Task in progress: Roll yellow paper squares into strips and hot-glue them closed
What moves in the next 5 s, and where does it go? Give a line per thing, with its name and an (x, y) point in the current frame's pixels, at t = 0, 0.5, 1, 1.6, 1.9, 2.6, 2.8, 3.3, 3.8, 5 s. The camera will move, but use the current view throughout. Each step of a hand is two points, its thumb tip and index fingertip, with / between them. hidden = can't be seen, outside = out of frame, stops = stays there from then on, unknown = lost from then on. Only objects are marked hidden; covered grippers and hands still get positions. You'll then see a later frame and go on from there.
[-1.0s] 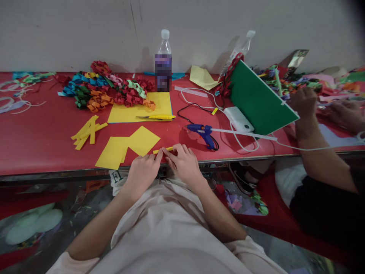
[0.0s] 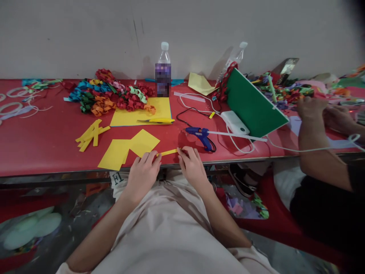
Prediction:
folded yellow paper strip: (168, 152) (164, 157) (151, 140) (157, 140) (157, 140) (157, 141) (157, 141) (156, 141) (156, 143) (160, 147)
blue hot glue gun: (201, 135) (201, 135) (201, 135) (186, 137) (172, 144) (173, 143) (175, 141) (180, 136) (192, 134) (194, 135)
left hand: (159, 162)/(161, 156) (155, 162)/(159, 158) (145, 146)/(147, 145) (150, 148)/(153, 144) (150, 149)/(153, 143) (149, 148)/(153, 143) (149, 149)/(153, 143) (148, 149)/(153, 144) (147, 147)/(152, 145) (147, 159)/(156, 151)
right hand: (180, 157)/(176, 148) (176, 154)/(173, 153) (202, 152)/(202, 147) (185, 144)/(185, 143) (174, 150)/(175, 148) (174, 151)/(176, 148) (177, 148)/(179, 147) (180, 143)/(183, 141) (191, 139)/(194, 134) (172, 149)/(168, 146)

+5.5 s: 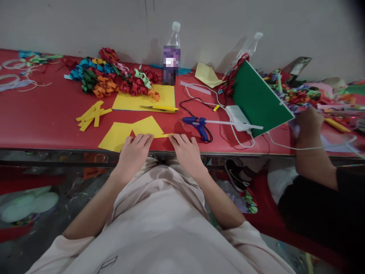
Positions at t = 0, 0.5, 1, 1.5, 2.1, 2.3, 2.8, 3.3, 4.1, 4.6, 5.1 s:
folded yellow paper strip: (162, 136) (165, 142) (166, 154) (161, 152) (114, 124) (108, 122) hidden hidden hidden hidden hidden
yellow paper square: (148, 127) (148, 127) (148, 127) (148, 127) (148, 127) (152, 132) (154, 139) (160, 144) stops
left hand: (147, 146)/(156, 137) (159, 149)/(159, 141) (161, 155)/(164, 155) (150, 154)/(152, 153) (111, 142)/(109, 137) (102, 134)/(100, 129) (135, 144)/(132, 128) (153, 134)/(153, 131) (157, 131)/(156, 131) (158, 134)/(157, 132) (155, 132)/(155, 135)
right hand: (176, 145)/(168, 136) (170, 151)/(172, 145) (167, 154)/(167, 154) (170, 152)/(175, 154) (163, 146)/(160, 138) (155, 149)/(153, 138) (162, 146)/(158, 146) (168, 134)/(164, 131) (166, 133)/(163, 129) (162, 133)/(161, 134) (165, 133)/(162, 135)

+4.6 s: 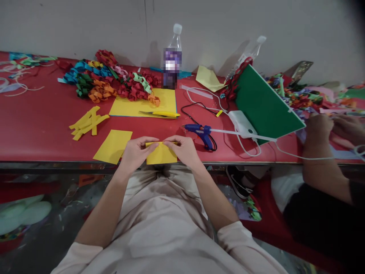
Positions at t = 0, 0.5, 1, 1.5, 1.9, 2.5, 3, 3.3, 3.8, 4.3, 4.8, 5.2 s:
yellow paper square: (161, 153) (160, 154) (164, 146) (164, 141) (163, 141) (163, 144) (159, 147) (151, 144) (159, 150) (163, 149) stops
left hand: (159, 144)/(158, 141) (156, 141)/(156, 144) (159, 161)/(156, 135) (160, 140)/(153, 131) (160, 140)/(154, 133) (162, 146)/(158, 139) (157, 146)/(158, 142) (159, 161)/(163, 148) (154, 153)/(155, 148) (160, 145)/(161, 142) (160, 141)/(159, 140) (162, 143)/(160, 141)
right hand: (164, 143)/(162, 143) (167, 143)/(163, 144) (170, 138)/(168, 138) (169, 143)/(166, 135) (165, 146)/(166, 134) (170, 149)/(164, 143) (167, 144)/(165, 145) (164, 155)/(159, 143) (168, 152)/(166, 150) (168, 144)/(166, 141) stops

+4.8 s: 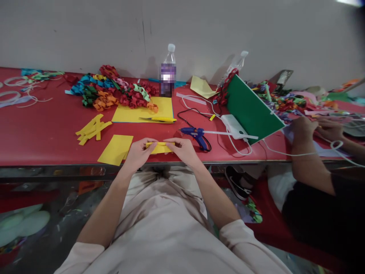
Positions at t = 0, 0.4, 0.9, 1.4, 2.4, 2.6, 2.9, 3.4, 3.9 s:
left hand: (159, 143)/(158, 143) (161, 145)/(159, 144) (155, 149)/(159, 147) (158, 152)/(158, 148) (160, 147)/(160, 146) (160, 151)/(158, 148) (161, 149)/(159, 149) (159, 149)/(158, 150) (151, 147)/(154, 144)
right hand: (166, 145)/(163, 142) (164, 145)/(162, 144) (167, 149)/(162, 151) (162, 152)/(160, 149) (168, 148)/(163, 145) (165, 151)/(161, 149) (163, 149)/(161, 147) (163, 149)/(160, 153) (167, 145)/(169, 143)

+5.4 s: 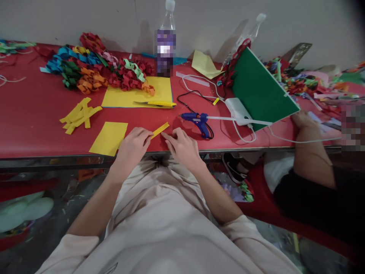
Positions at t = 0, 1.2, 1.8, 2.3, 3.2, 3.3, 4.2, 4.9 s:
blue hot glue gun: (198, 121) (173, 131) (175, 127) (188, 120) (201, 122) stops
yellow paper square: (159, 130) (156, 129) (156, 128) (157, 128) (157, 130) (156, 131) (159, 137) (164, 138)
left hand: (149, 138)/(154, 136) (149, 137)/(154, 131) (149, 138)/(154, 131) (148, 138)/(154, 131) (148, 138)/(154, 133) (147, 138)/(154, 131) (149, 154)/(152, 140) (156, 150)/(159, 139)
right hand: (168, 142)/(163, 133) (172, 137)/(175, 140) (173, 134)/(176, 136) (187, 127)/(188, 130) (166, 121)/(164, 125) (166, 123)/(164, 125) (171, 148)/(166, 138) (164, 147)/(159, 137)

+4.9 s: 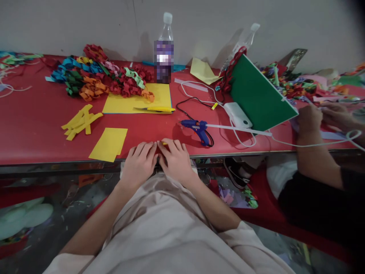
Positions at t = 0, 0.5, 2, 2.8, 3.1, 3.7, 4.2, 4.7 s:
yellow paper square: (163, 143) (157, 145) (158, 144) (158, 143) (165, 141) (162, 155) (156, 162) (74, 115)
left hand: (155, 156)/(158, 144) (143, 155)/(146, 146) (170, 56)/(162, 54) (167, 59)/(177, 37) (164, 159)/(168, 142) (146, 163)/(158, 156) (142, 165)/(152, 163) (66, 127)/(67, 118)
right hand: (163, 152)/(158, 142) (172, 152)/(169, 141) (174, 151)/(169, 140) (173, 150)/(169, 139) (171, 151)/(168, 139) (171, 157)/(171, 152) (164, 161)/(159, 160) (129, 162)/(121, 153)

